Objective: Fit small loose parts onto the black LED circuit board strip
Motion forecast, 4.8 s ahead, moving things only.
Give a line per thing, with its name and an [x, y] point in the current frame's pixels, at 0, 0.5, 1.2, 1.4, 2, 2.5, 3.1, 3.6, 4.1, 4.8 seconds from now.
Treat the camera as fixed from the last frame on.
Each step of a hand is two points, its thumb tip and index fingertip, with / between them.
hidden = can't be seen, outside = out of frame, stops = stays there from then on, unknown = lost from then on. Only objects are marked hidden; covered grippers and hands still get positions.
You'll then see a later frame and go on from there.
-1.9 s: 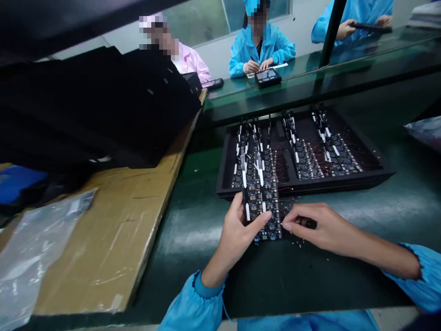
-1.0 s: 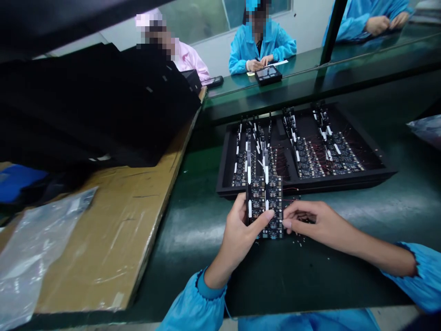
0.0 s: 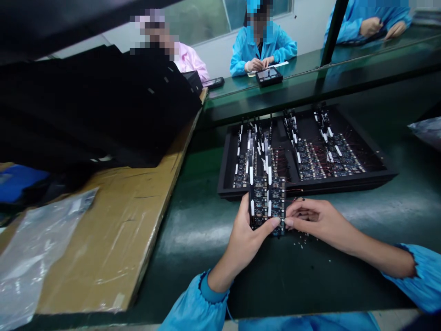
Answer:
black circuit board strip with ribbon cables: [259, 204] [254, 204] [235, 193] [236, 193] [236, 192] [236, 193] [243, 197] [255, 206] stops
black circuit board strip with ribbon cables: [277, 204] [272, 204] [253, 189] [253, 190] [253, 188] [253, 188] [260, 193] [273, 206] stops
small wired component: hidden hidden hidden hidden hidden [295, 237] [293, 225] [288, 220] [284, 222] [284, 224]
left hand: [279, 220]/[266, 192] [275, 218]/[262, 193] [258, 205]/[242, 185] [258, 206]/[243, 185] [258, 204]/[243, 181] [258, 203]/[243, 185] [264, 208]/[250, 186] [274, 220]/[265, 192] [273, 218]/[264, 194] [274, 220]/[266, 196]
right hand: [283, 228]/[286, 222] [284, 220]/[283, 217] [283, 231]/[277, 229] [285, 232]/[279, 230] [315, 271]/[322, 278] [300, 233]/[295, 236] [295, 226]/[299, 224] [290, 223]/[295, 218] [286, 228]/[283, 222] [287, 227]/[281, 226]

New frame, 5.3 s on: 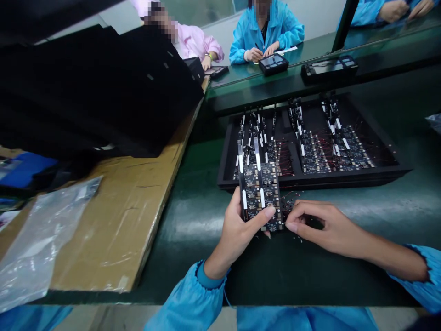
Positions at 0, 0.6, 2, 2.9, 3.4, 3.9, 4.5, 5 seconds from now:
black circuit board strip with ribbon cables: [251, 196] [251, 196] [254, 197] [258, 193] [258, 194] [257, 194] [277, 224] [271, 238]
black circuit board strip with ribbon cables: [270, 195] [270, 195] [272, 197] [278, 192] [278, 193] [277, 193] [298, 222] [293, 234]
left hand: [272, 211]/[260, 190] [273, 209]/[261, 191] [275, 211]/[263, 193] [279, 218]/[266, 191] [280, 216]/[268, 193] [280, 218]/[268, 191] [275, 210]/[276, 199] [262, 200]/[267, 185]
right hand: [286, 226]/[290, 233] [292, 227]/[287, 232] [291, 224]/[285, 230] [285, 222]/[283, 222] [285, 228]/[287, 217] [292, 220]/[287, 204] [285, 189]/[288, 196] [275, 189]/[281, 205]

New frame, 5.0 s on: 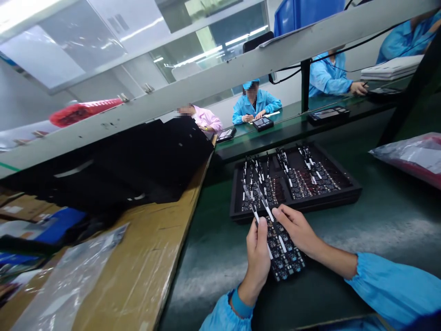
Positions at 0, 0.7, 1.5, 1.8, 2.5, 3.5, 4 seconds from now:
black circuit board strip with ribbon cables: [274, 252] [276, 248] [276, 237] [275, 239] [273, 239] [250, 228] [246, 226]
black circuit board strip with ribbon cables: [289, 246] [291, 243] [289, 233] [291, 235] [288, 237] [296, 220] [265, 177]
left hand: [263, 221]/[266, 211] [262, 222]/[269, 216] [281, 231]/[276, 222] [280, 235]/[276, 225] [274, 227]/[273, 218] [242, 220]/[246, 212] [238, 218]/[242, 211]
right hand: [271, 211]/[279, 225] [272, 208]/[278, 220] [278, 209]/[281, 216] [283, 208]/[283, 220] [276, 210]/[279, 219] [288, 189]/[292, 197] [259, 156]/[261, 159]

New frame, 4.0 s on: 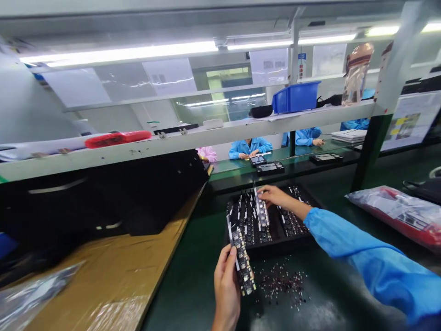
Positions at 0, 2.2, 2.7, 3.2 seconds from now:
black circuit board strip with ribbon cables: [243, 262] hidden [262, 269] [275, 289]
black circuit board strip with ribbon cables: [263, 211] [266, 224] stops
right hand: [257, 191]/[258, 193] [281, 272]/[283, 275] [280, 263]/[280, 268] [281, 264]/[284, 273]

